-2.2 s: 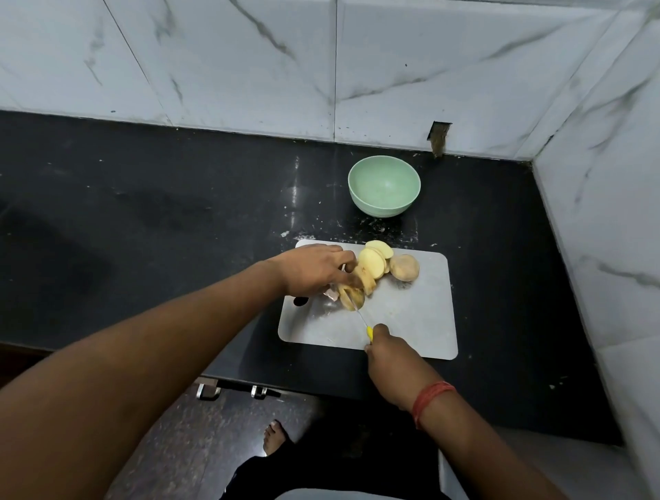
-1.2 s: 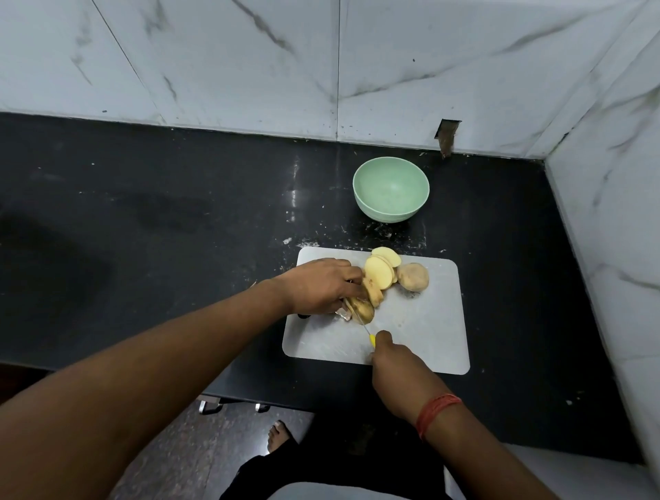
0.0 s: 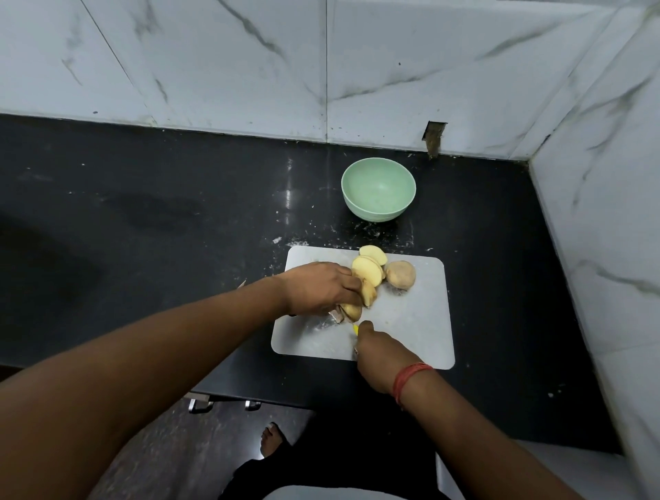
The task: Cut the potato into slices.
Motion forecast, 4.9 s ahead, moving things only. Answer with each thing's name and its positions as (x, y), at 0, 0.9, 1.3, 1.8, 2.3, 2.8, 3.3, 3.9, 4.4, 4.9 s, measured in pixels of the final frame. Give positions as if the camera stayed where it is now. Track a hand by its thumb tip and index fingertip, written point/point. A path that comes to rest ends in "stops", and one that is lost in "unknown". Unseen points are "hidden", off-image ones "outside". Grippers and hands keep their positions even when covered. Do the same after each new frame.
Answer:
yellow-handled knife: (354, 325) (372, 348) (372, 348) (396, 348) (394, 330) (369, 320) (363, 315) (355, 323) (339, 297) (353, 291)
thick skin-on potato chunk: (352, 310) (359, 321) (368, 327) (348, 306) (339, 300) (332, 300) (335, 291) stops
thin potato end piece: hidden hidden hidden hidden (328, 272) (327, 272) (328, 277) (321, 275) (330, 293) (325, 295)
left hand: (337, 308)/(358, 301) (341, 304)/(359, 300) (352, 315)/(366, 319) (340, 301)/(348, 297) (320, 306)/(330, 287) (337, 311)/(328, 292) (318, 286)/(326, 273) (315, 296)/(320, 282) (310, 302)/(316, 283) (325, 299)/(335, 279)
right hand: (370, 349)/(366, 329) (392, 370)/(388, 349) (392, 370)/(388, 356) (420, 374)/(418, 368) (404, 356)/(415, 358) (372, 340)/(381, 344) (363, 338)/(372, 343) (363, 346)/(367, 347) (342, 324)/(342, 304) (351, 315)/(354, 306)

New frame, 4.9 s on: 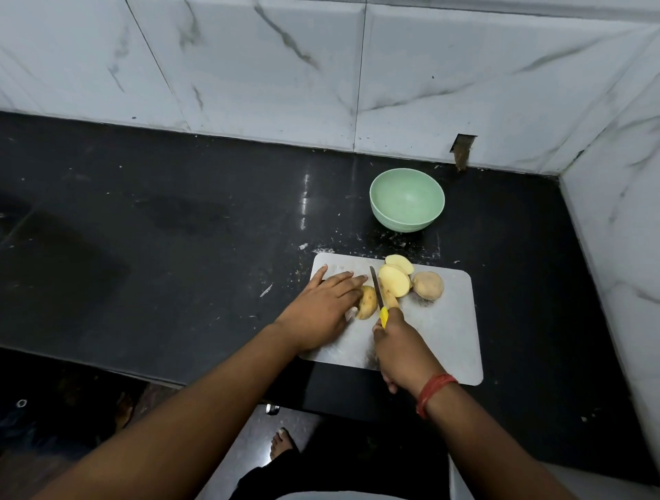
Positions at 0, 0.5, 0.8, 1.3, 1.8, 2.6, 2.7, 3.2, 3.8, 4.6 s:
yellow-handled knife: (381, 300) (384, 297) (379, 305) (363, 315) (357, 316) (359, 323) (361, 326) (381, 325) (367, 328) (357, 326)
left hand: (352, 307)/(361, 287) (350, 294)/(354, 292) (338, 308)/(344, 298) (339, 328)/(341, 299) (339, 326)/(341, 303) (341, 326)/(341, 306) (340, 326)/(340, 307) (334, 308)/(349, 293) (336, 311)/(339, 300) (336, 313)/(334, 305)
right hand: (379, 324)/(381, 315) (378, 320)/(380, 320) (377, 329)/(380, 321) (366, 338)/(368, 336) (362, 334)/(367, 329) (370, 348)/(370, 338) (373, 352)/(373, 344) (381, 348)/(388, 351) (373, 348)/(377, 349) (370, 351)/(369, 347)

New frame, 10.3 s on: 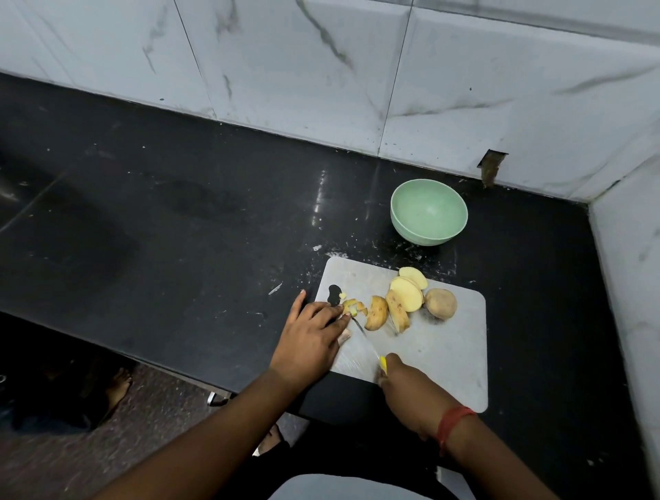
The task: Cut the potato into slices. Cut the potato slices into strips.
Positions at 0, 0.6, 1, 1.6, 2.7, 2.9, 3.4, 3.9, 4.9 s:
yellow-handled knife: (373, 347) (434, 318) (447, 316) (465, 291) (477, 312) (480, 319) (489, 347) (458, 341) (452, 366)
oval potato slice: (396, 312) (396, 312) (401, 317) (406, 329) (390, 300) (391, 298) (426, 351) (420, 359) (430, 344)
left hand: (345, 330)/(345, 313) (366, 327)/(360, 298) (400, 320)/(398, 295) (401, 343)/(403, 313) (394, 318)/(383, 291) (402, 316)/(383, 287) (442, 364)/(413, 325) (427, 395)/(411, 361) (415, 387)/(420, 350)
right hand: (383, 373)/(385, 375) (428, 342)/(431, 352) (437, 338)/(440, 339) (459, 315)/(456, 319) (464, 335)/(464, 337) (466, 341)/(466, 347) (474, 365)/(475, 372) (450, 366)/(445, 369) (451, 383)/(457, 385)

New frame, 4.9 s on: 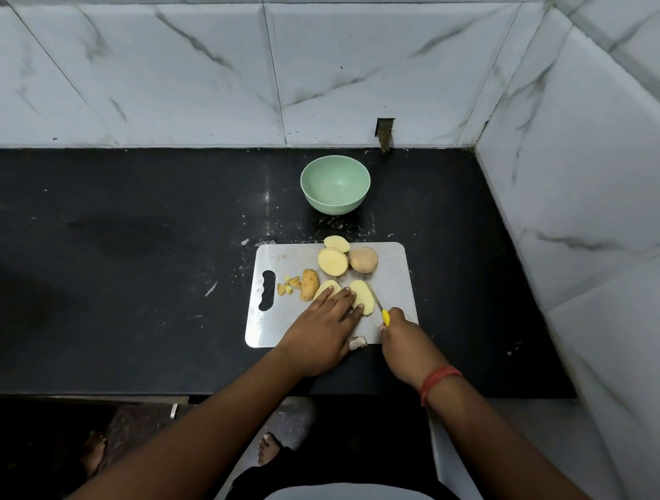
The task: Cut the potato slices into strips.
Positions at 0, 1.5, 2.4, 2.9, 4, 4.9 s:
yellow-handled knife: (381, 308) (393, 316) (369, 301) (389, 338) (375, 317) (371, 305)
right hand: (382, 323)/(389, 324) (389, 331)/(397, 338) (384, 327)/(380, 318) (398, 357)/(402, 364) (395, 346)/(389, 340) (384, 323)/(385, 321)

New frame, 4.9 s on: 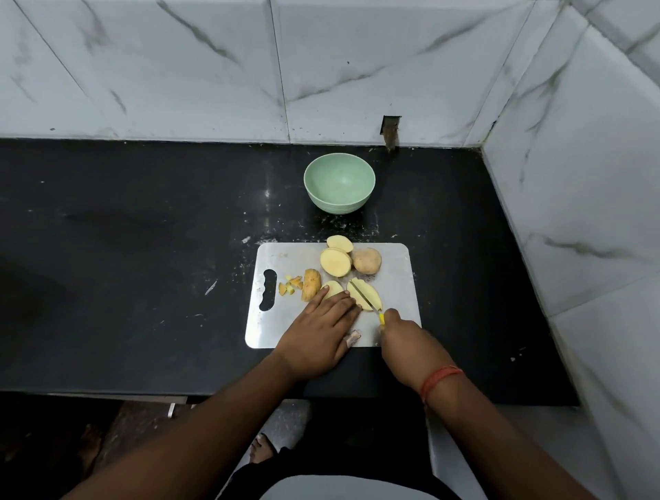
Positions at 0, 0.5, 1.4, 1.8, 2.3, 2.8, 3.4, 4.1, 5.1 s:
yellow-handled knife: (373, 307) (368, 308) (407, 317) (395, 295) (402, 317) (395, 317) (398, 325) (398, 319) (398, 325)
left hand: (354, 330)/(355, 305) (354, 330)/(356, 306) (353, 332)/(351, 305) (363, 339)/(363, 307) (370, 327)/(351, 291) (378, 333)/(355, 294) (376, 345)/(355, 308) (376, 326)/(356, 288) (373, 342)/(354, 305)
right hand: (387, 326)/(388, 324) (387, 330)/(383, 322) (419, 338)/(422, 343) (414, 308)/(413, 304) (420, 354)/(413, 342) (410, 358)/(407, 339) (405, 361)/(407, 351) (412, 355)/(407, 345) (407, 357)/(406, 345)

